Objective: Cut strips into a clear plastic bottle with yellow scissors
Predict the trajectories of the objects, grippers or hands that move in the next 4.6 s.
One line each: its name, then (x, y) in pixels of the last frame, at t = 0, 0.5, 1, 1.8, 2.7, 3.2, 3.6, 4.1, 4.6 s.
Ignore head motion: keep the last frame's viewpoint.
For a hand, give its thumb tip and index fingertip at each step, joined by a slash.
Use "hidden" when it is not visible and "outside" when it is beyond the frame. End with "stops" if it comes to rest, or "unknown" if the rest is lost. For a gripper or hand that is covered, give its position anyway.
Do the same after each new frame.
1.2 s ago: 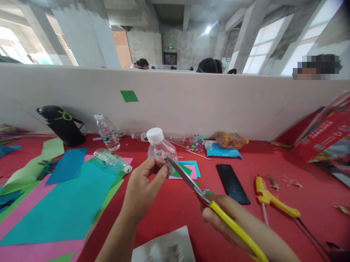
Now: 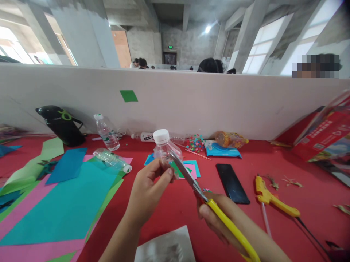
cut clear plastic bottle with white cap: (167, 152) (165, 153) (167, 155) (174, 154) (150, 143) (149, 143) (149, 143) (155, 144) (158, 146)
left hand: (170, 169)/(172, 175) (169, 169)/(170, 176) (173, 170)/(172, 179) (177, 168)/(180, 173) (157, 157)/(154, 159) (156, 157)/(153, 158) (156, 157)/(153, 158) (161, 160)/(158, 161) (163, 162)/(161, 164)
right hand: (198, 205)/(205, 221) (201, 201)/(208, 218) (192, 199)/(207, 214) (192, 200)/(205, 206) (193, 211)/(207, 211) (194, 213)/(209, 214) (194, 212)/(209, 214) (193, 211)/(209, 213) (194, 212)/(210, 216)

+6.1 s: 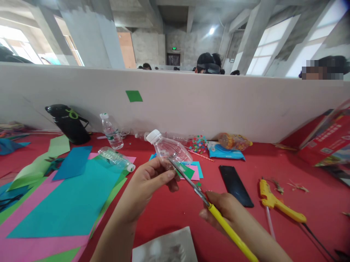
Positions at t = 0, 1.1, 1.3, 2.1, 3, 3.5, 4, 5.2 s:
cut clear plastic bottle with white cap: (170, 149) (172, 149) (172, 148) (180, 154) (181, 153) (166, 143) (155, 142) (168, 148)
left hand: (175, 170)/(175, 173) (168, 158)/(172, 163) (166, 157)/(172, 163) (181, 165)/(184, 173) (182, 165)/(186, 172) (172, 160)/(168, 163) (165, 158)/(160, 159) (174, 167)/(173, 171)
right hand: (194, 210)/(211, 216) (194, 209)/(210, 217) (192, 210)/(206, 217) (197, 205)/(206, 217) (194, 205)/(209, 215) (206, 212)/(214, 222) (197, 212)/(211, 217) (195, 214)/(210, 220)

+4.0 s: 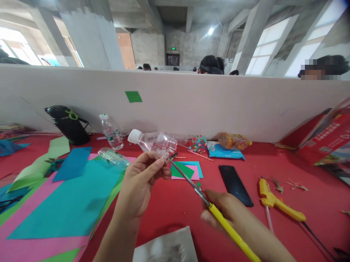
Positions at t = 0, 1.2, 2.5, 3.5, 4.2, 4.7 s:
cut clear plastic bottle with white cap: (155, 143) (167, 148) (171, 150) (176, 153) (180, 154) (180, 153)
left hand: (165, 158)/(160, 159) (174, 167)/(173, 171) (170, 162)/(171, 169) (177, 170)/(179, 178) (185, 173)/(186, 183) (185, 173)/(186, 180)

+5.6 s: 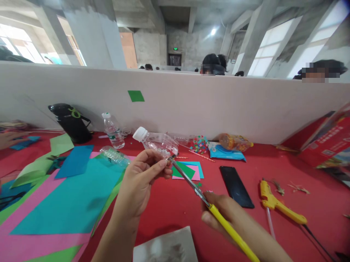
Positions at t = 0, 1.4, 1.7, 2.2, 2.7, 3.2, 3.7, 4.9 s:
cut clear plastic bottle with white cap: (157, 143) (169, 149) (172, 148) (173, 148) (173, 148) (175, 150) stops
left hand: (168, 160)/(162, 158) (175, 166)/(169, 167) (172, 163)/(173, 170) (175, 166)/(176, 173) (176, 167)/(176, 175) (179, 171)/(180, 178) (181, 173)/(181, 181) (182, 170)/(178, 173)
right hand: (196, 212)/(209, 220) (195, 211)/(210, 218) (198, 215)/(212, 219) (198, 210)/(212, 217) (199, 212)/(212, 216) (199, 212)/(214, 216) (197, 209)/(213, 216) (205, 211)/(211, 219)

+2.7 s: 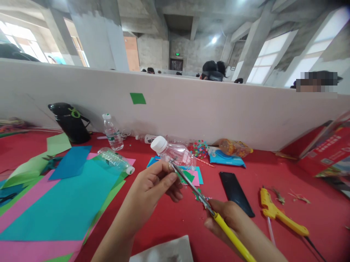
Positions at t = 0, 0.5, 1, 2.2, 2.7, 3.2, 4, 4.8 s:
cut clear plastic bottle with white cap: (174, 153) (177, 155) (178, 157) (177, 155) (159, 148) (160, 148) (164, 150) (167, 154)
left hand: (177, 173)/(178, 181) (180, 177)/(181, 184) (182, 179)/(182, 187) (183, 176)/(179, 179) (170, 168)/(165, 167) (171, 170)/(165, 168) (172, 172)/(165, 169) (170, 167)/(168, 174)
right hand: (199, 221)/(213, 225) (200, 221)/(215, 226) (198, 218)/(214, 226) (206, 220)/(212, 229) (198, 223)/(210, 229) (197, 221)/(211, 228) stops

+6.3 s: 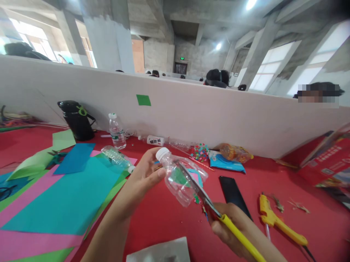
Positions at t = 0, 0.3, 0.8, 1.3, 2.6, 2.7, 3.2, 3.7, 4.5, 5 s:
yellow-handled scissors: (218, 219) (220, 220) (216, 226) (214, 227) (215, 228) (215, 228) (214, 229) (215, 229) (211, 224) (216, 189)
cut clear plastic bottle with white cap: (180, 175) (174, 171) (167, 168) (165, 168) (172, 173) (171, 173) (172, 174) (173, 175) (163, 164) (160, 162)
left hand: (167, 165)/(167, 152) (167, 169)/(167, 147) (164, 172)/(162, 147) (163, 174)/(165, 154) (170, 178)/(173, 159) (171, 178)/(173, 158) (171, 180)/(175, 161) (172, 180)/(175, 159) (160, 167)/(159, 146) (149, 157)/(159, 151)

